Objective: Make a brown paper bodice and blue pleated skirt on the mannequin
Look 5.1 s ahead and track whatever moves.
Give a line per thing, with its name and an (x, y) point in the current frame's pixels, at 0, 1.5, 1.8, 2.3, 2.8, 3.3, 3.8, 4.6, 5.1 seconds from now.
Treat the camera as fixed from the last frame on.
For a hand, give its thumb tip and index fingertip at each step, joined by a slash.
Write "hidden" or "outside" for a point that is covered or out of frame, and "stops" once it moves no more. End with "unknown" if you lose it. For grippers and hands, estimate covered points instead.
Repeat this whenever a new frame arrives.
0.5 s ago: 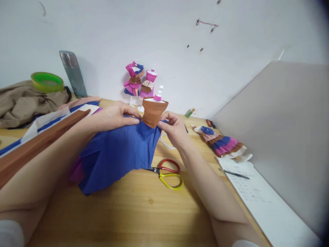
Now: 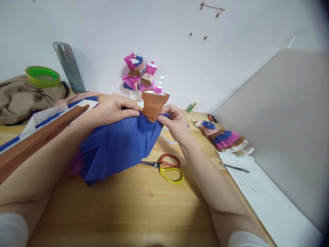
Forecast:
blue crepe paper strip: (118, 145) (121, 150) (122, 151) (122, 152) (111, 151) (107, 155) (111, 145) (120, 141) (123, 144)
small white mannequin with brown paper bodice: (153, 112) (153, 115) (152, 115) (153, 115) (159, 116) (152, 130) (150, 133) (154, 159) (154, 159)
left hand: (138, 114)/(139, 116) (139, 124)/(142, 121) (145, 125)/(143, 123) (145, 125)/(149, 120) (128, 128)/(127, 129) (122, 133)/(119, 132) (131, 119)/(128, 120) (132, 108)/(133, 102) (134, 111)/(134, 109)
right hand: (155, 117)/(161, 116) (153, 115)/(157, 118) (154, 116)/(155, 120) (151, 122)/(150, 117) (158, 110)/(159, 116) (149, 120)/(153, 130) (148, 118)/(151, 128) (152, 120)/(154, 115) (157, 117)/(158, 115)

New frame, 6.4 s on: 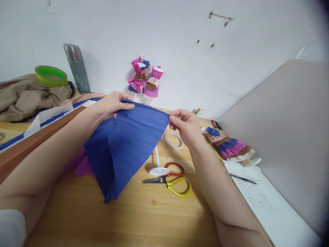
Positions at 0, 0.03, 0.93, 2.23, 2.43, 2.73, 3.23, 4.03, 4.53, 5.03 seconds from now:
blue crepe paper strip: (123, 141) (123, 141) (123, 132) (125, 151) (126, 146) (131, 154) (136, 154) (134, 149) (131, 150) (136, 148)
left hand: (135, 108)/(134, 104) (135, 107)/(134, 103) (130, 92)/(127, 91) (146, 123)/(146, 121) (134, 129)/(137, 126) (143, 128)/(143, 128) (158, 134)/(158, 132) (149, 129)/(149, 127) (151, 127)/(153, 126) (146, 135)/(147, 132)
right hand: (167, 117)/(170, 118) (167, 117)/(169, 118) (166, 122)/(166, 124) (146, 141)/(150, 140) (154, 135)/(157, 135) (158, 132)/(157, 130) (162, 127)/(163, 123) (158, 130)/(160, 126) (153, 135)/(151, 125) (158, 130)/(158, 123)

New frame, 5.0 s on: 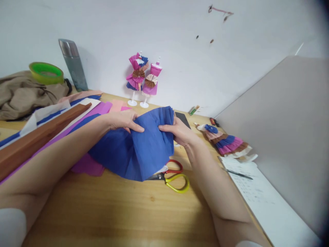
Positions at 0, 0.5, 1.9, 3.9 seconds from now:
blue crepe paper strip: (135, 145) (132, 145) (130, 141) (127, 121)
left hand: (145, 132)/(145, 130) (145, 131)/(143, 128) (144, 121)/(140, 119) (106, 103)/(103, 104)
right hand: (156, 128)/(157, 120) (153, 129)/(154, 121) (152, 124)/(151, 119) (172, 116)/(174, 110)

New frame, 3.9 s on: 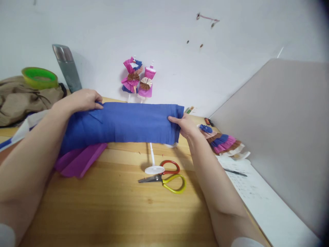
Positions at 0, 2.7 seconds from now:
blue crepe paper strip: (123, 123) (69, 110)
magenta crepe paper piece: (80, 161) (109, 160)
left hand: (102, 107)/(99, 108) (45, 75)/(22, 66)
right hand: (167, 118)/(169, 112) (119, 158)/(117, 160)

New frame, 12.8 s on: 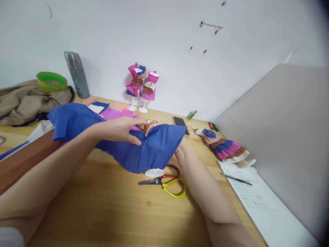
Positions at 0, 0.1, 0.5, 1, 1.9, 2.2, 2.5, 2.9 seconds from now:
blue crepe paper strip: (126, 148) (126, 148) (119, 142) (120, 142) (121, 134) (121, 130) (121, 131) (121, 133)
left hand: (140, 143)/(150, 127) (142, 142)/(143, 137) (127, 126)/(126, 129) (125, 131)/(123, 133) (130, 119)/(125, 124) (125, 114)/(126, 117) (122, 117)/(117, 122) (121, 120)/(122, 118)
right hand: (145, 129)/(147, 132) (151, 132)/(149, 131) (178, 111)/(156, 119) (157, 122)/(157, 122) (163, 118)/(162, 123) (158, 125)/(158, 125) (158, 122)/(159, 123) (156, 121)/(159, 124)

